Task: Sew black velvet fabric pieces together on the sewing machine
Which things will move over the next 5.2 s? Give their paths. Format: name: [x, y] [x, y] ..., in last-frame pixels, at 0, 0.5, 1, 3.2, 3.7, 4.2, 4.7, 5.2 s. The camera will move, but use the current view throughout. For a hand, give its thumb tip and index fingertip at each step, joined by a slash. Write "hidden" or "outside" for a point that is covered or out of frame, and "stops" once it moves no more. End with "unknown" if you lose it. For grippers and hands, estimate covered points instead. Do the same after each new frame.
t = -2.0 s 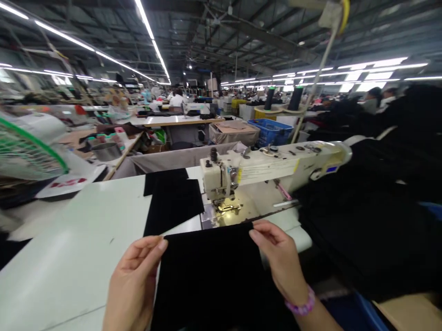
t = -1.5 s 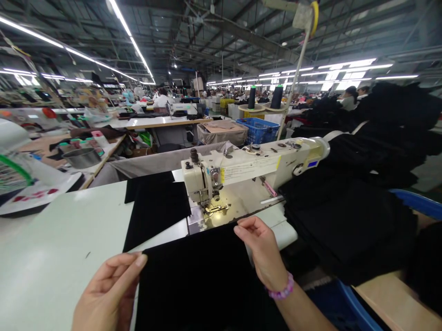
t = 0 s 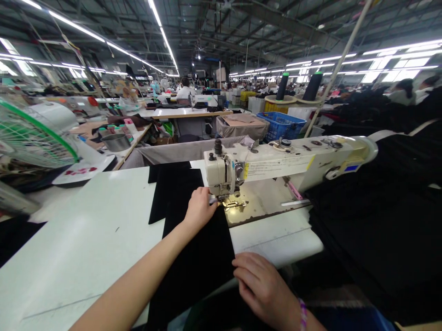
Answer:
black velvet fabric piece: [195, 262] [194, 225] [192, 198] [173, 195] stops
black velvet fabric piece: hidden hidden hidden [260, 277] [243, 144] [218, 274] [221, 241] [221, 278]
left hand: [215, 204]/[215, 200] [219, 260]/[234, 253] [218, 223]/[225, 219] [229, 206]/[217, 197] unknown
right hand: [247, 279]/[232, 281] [236, 252]/[224, 252] [228, 220]/[223, 222] [359, 250]/[277, 207] [386, 171]/[361, 152] [264, 291]/[251, 289] [244, 217]/[245, 216] [256, 230]/[255, 226]

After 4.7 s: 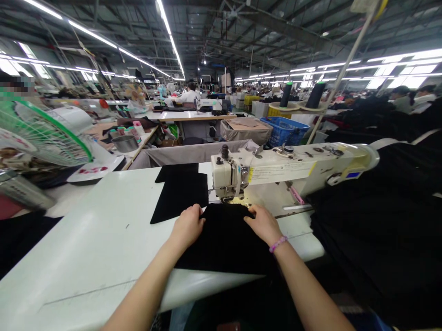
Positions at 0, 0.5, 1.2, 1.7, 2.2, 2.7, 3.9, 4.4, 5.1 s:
black velvet fabric piece: [224, 241] [225, 274] [224, 281] [222, 281] [221, 276] [187, 272] [200, 254] [199, 227] [195, 194]
left hand: [201, 220]/[203, 218] [193, 236]/[192, 235] [179, 240]/[178, 245] [177, 237]/[171, 241] [178, 237]/[161, 237] [177, 207]/[170, 209] [218, 204]/[218, 201] [228, 263]/[240, 258] [222, 217]/[227, 216]
right hand: [246, 219]/[247, 218] [259, 231]/[257, 227] [268, 235]/[269, 226] [268, 234]/[267, 227] [262, 230]/[264, 228] [246, 278]/[246, 272] [248, 275]/[235, 275] [244, 258]/[230, 255] [231, 218]/[225, 217]

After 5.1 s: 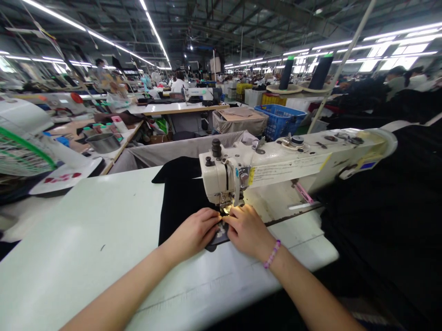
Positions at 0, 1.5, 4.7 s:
black velvet fabric piece: [185, 200] [155, 191] hidden
left hand: [219, 227]/[225, 223] [203, 188]/[200, 186] [132, 290]/[133, 240]
right hand: [231, 225]/[223, 224] [367, 227]/[354, 222] [257, 280]/[246, 258]

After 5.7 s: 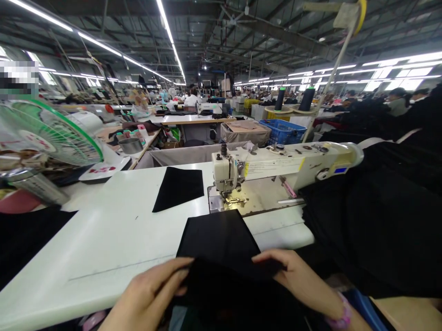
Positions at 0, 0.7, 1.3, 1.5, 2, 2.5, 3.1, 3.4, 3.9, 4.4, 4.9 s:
black velvet fabric piece: [221, 262] [212, 250] [218, 249] [219, 249] [220, 253] [221, 255] [215, 254] [215, 253] [184, 245] [201, 254] [202, 245]
left hand: [185, 272]/[190, 270] [182, 221]/[184, 222] [176, 220]/[179, 221] [176, 221]/[177, 220] [173, 223]/[173, 225] [174, 222]/[173, 226] [175, 228]/[160, 228] [175, 229]/[159, 231] [171, 193]/[152, 199] [219, 207]/[218, 208] [219, 199]/[218, 196]
right hand: [260, 270]/[252, 263] [231, 218]/[236, 220] [249, 215]/[248, 212] [252, 215]/[250, 212] [254, 221]/[257, 218] [256, 220]/[257, 216] [253, 213]/[255, 216] [251, 214]/[254, 216] [239, 245]/[240, 238] [245, 267]/[235, 271] [244, 254]/[234, 257]

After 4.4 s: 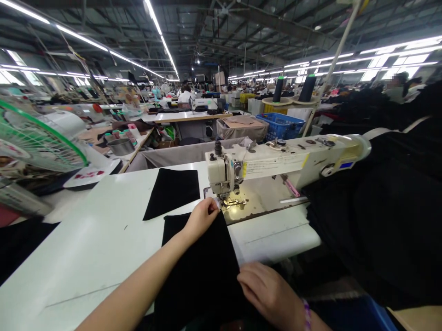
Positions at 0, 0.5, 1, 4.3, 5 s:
black velvet fabric piece: [198, 267] [199, 254] [202, 251] [172, 190] [172, 190]
black velvet fabric piece: hidden hidden hidden [433, 278] [216, 250]
left hand: [216, 211]/[215, 213] [217, 202]/[215, 199] [219, 213]/[219, 210] unknown
right hand: [247, 281]/[237, 287] [246, 266]/[235, 270] [246, 271]/[233, 274] [411, 248]/[410, 247] [278, 226]/[266, 217]

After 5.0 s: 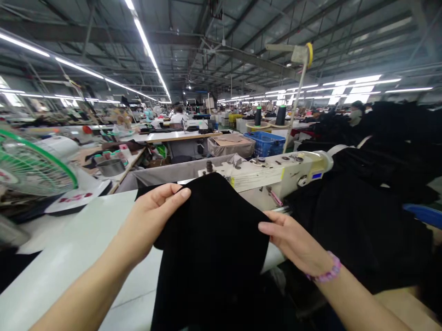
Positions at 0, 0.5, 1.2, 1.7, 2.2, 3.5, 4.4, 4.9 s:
black velvet fabric piece: [211, 248] [243, 188] [213, 264] [214, 269] [211, 274] [213, 273] [193, 273] [194, 263]
right hand: [258, 225]/[250, 221] [329, 191]/[326, 179] [237, 230]/[238, 232] [240, 230]/[242, 232] [247, 234]/[248, 232] [245, 229]/[249, 230] [238, 280]/[230, 288] [238, 274]/[227, 276]

